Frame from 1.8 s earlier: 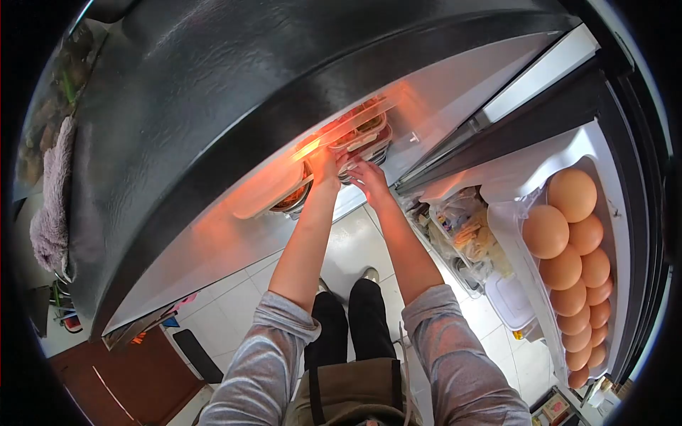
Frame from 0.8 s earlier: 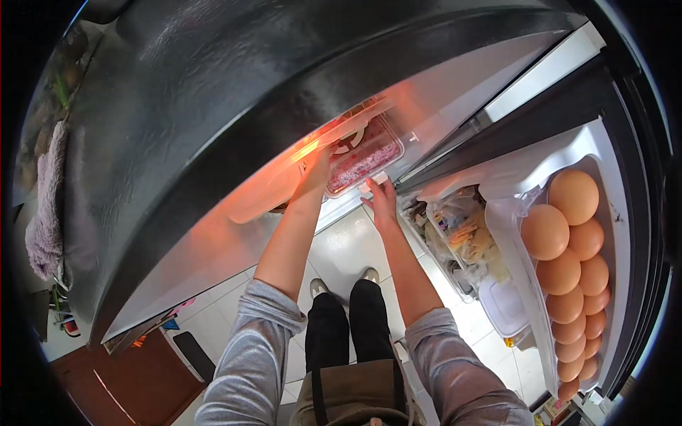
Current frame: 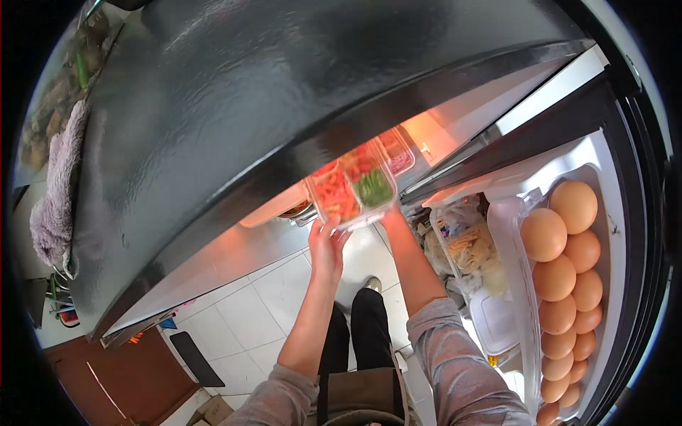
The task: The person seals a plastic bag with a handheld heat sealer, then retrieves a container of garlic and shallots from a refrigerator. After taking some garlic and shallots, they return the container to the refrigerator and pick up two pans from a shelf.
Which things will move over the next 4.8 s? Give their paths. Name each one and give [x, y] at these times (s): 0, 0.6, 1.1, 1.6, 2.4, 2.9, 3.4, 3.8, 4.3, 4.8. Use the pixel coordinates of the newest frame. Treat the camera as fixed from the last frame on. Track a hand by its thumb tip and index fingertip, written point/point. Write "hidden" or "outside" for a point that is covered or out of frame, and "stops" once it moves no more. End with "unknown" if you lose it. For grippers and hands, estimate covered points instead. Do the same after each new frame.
clear compartment container of garlic and chilies: [395, 152] [381, 173] [380, 193] [383, 234] [338, 405] [241, 399] [127, 274] [144, 249] stops
clear lid with white ring handle: [393, 147] [379, 167] [376, 184] [382, 232] [334, 411] outside hidden hidden [82, 253] hidden
clear container of red and green vegetables: [351, 186] [298, 234] [291, 217] [286, 203] [211, 276] hidden hidden hidden hidden hidden
left hand: [336, 218]/[333, 214] [321, 257]/[313, 246] [304, 189]/[300, 183] [324, 215]/[314, 206] [225, 400]/[216, 392] unknown
right hand: [373, 180]/[373, 172] [375, 177]/[377, 171] [379, 212]/[384, 200] [386, 286]/[394, 273] [422, 421]/[419, 383] outside unknown

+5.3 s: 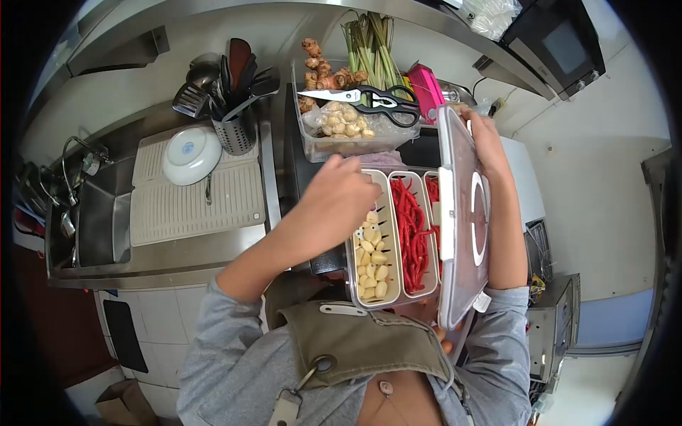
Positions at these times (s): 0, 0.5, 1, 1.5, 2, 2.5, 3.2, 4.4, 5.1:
clear lid with white ring handle: [465, 217] [457, 218] [462, 220] [463, 220] [463, 217] [461, 215] [456, 216] [462, 214] [441, 222]
handful of garlic cloves and shallot: hidden hidden [380, 173] [381, 166] hidden hidden hidden hidden [316, 170]
left hand: [369, 208]/[371, 204] [368, 198]/[366, 198] [377, 177]/[377, 174] [383, 172]/[377, 171] [360, 196]/[366, 186] [368, 199]/[371, 188] [379, 205]/[376, 192] [371, 239]/[372, 225] [313, 182]/[322, 173]
right hand: [468, 111]/[456, 125] [460, 112]/[455, 133] [469, 110]/[457, 126] [475, 106]/[464, 123] [470, 108]/[462, 126] [469, 108]/[461, 123] [469, 109]/[457, 123] [476, 106]/[467, 127] [450, 114]/[446, 135]

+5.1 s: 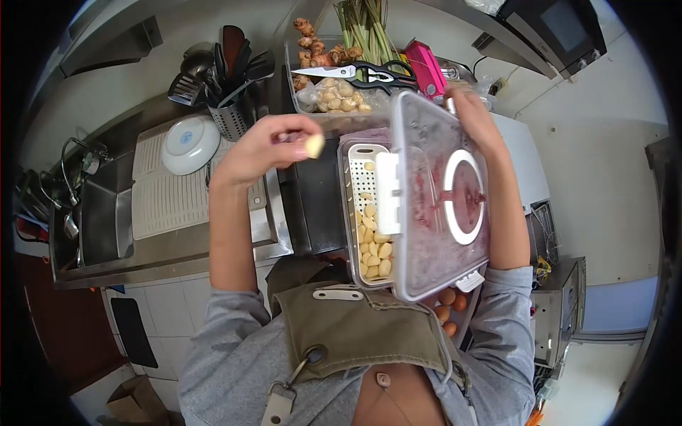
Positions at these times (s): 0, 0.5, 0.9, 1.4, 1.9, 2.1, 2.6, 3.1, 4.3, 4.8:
clear compartment container of garlic and chilies: [403, 215] [403, 215] [403, 215] [422, 220] [420, 218] [421, 219] [427, 228] [450, 259] [390, 289] [368, 329]
clear lid with white ring handle: [443, 196] [418, 207] [421, 214] [432, 222] [433, 222] [432, 224] [434, 228] [452, 254] [393, 290] [369, 331]
handful of garlic cloves and shallot: [310, 144] [284, 187] [325, 207] hidden hidden hidden [320, 221] [381, 283] [297, 351] [282, 341]
left hand: [308, 156]/[317, 147] [282, 155]/[289, 169] [356, 203]/[346, 210] [344, 196]/[354, 198] [340, 197]/[349, 201] [344, 200]/[351, 204] [343, 205]/[324, 219] [416, 279]/[397, 278] [327, 357]/[339, 341] [302, 358]/[312, 337]
right hand: [449, 87]/[446, 109] [421, 101]/[424, 123] [419, 106]/[422, 124] [484, 149]/[479, 154] [493, 185]/[487, 195] [494, 183]/[488, 193] [494, 187]/[494, 195] [463, 168]/[465, 151] [412, 341]/[406, 319] [379, 379]/[379, 361]

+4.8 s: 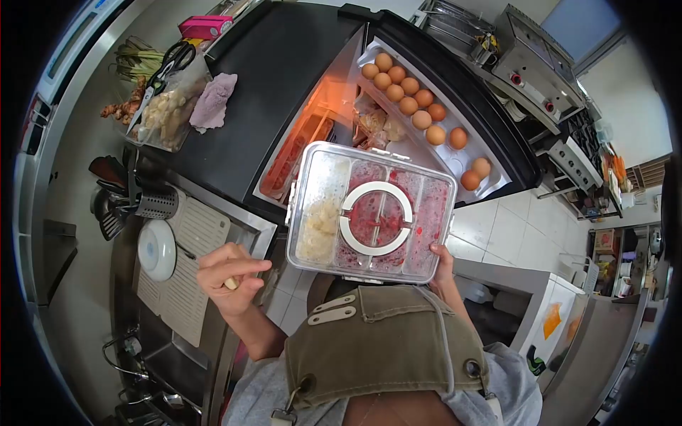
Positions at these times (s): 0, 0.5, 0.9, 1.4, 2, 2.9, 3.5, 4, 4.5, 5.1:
clear compartment container of garlic and chilies: [372, 214] [370, 190] [346, 157] [328, 133] [315, 122] hidden hidden hidden hidden hidden
clear lid with white ring handle: [373, 215] [370, 188] [345, 155] [324, 129] [313, 119] hidden hidden hidden hidden hidden
black refrigerator door with egg rack: [439, 115] [439, 115] [439, 115] [439, 115] [439, 115] [477, 162] [437, 195] stops
handful of garlic cloves and shallot: [231, 282] [295, 260] [316, 252] [320, 267] [302, 261] [411, 288] [514, 354] [565, 327] [586, 329] hidden
plastic bag of orange paste: hidden hidden hidden hidden hidden [552, 324] [552, 324] [556, 320] [562, 326] [565, 340]
left hand: [263, 284]/[260, 258] [266, 239]/[284, 240] [310, 243]/[316, 243] [312, 257]/[318, 255] [296, 249]/[302, 250] [407, 267]/[412, 272] [515, 334]/[516, 338] [567, 311]/[563, 319] [590, 313]/[580, 327] [582, 322]/[579, 315]
right hand: [433, 245]/[421, 232] [408, 216]/[404, 211] [364, 188]/[364, 183] [338, 154]/[340, 151] [405, 156]/[420, 154] [444, 282]/[462, 267] [526, 361]/[524, 359] [561, 326]/[556, 325] [570, 334]/[570, 330] [564, 346]/[566, 341]

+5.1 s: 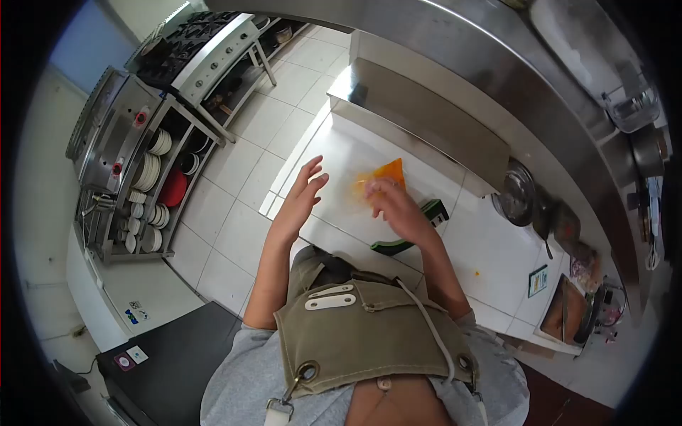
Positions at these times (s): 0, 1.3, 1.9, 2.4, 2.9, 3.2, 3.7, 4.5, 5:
plastic bag of orange paste: [382, 179] hidden [371, 203] stops
black and green handheld tool: [420, 224] [424, 167] [422, 179] [408, 197] [426, 191] [419, 194] [441, 191] [413, 202] [435, 192]
right hand: [382, 201]/[374, 192] [415, 153]/[421, 153] [416, 162]/[426, 161] [409, 188]/[418, 180] [421, 188]/[431, 182] [421, 184]/[427, 185] [425, 186]/[431, 175] [409, 195]/[419, 183] [422, 191]/[432, 177]

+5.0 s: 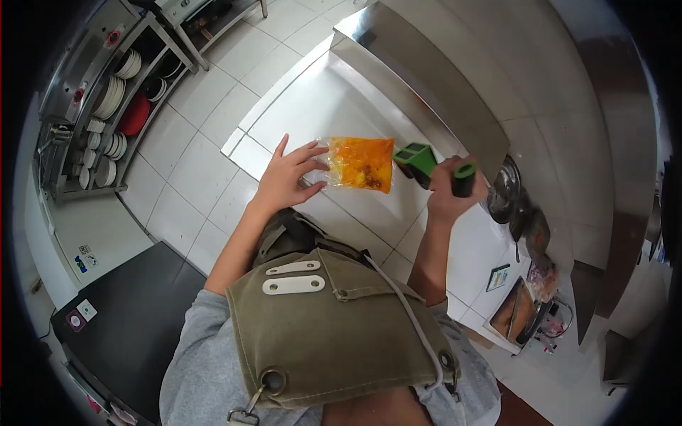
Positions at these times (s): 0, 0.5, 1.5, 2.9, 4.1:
black and green handheld tool: [432, 168] [389, 180] [392, 179] [403, 176] [429, 169]
right hand: [425, 165]/[438, 153] [392, 173]/[404, 164] [400, 179]/[403, 180] [407, 173]/[416, 171] [444, 154]/[448, 163]

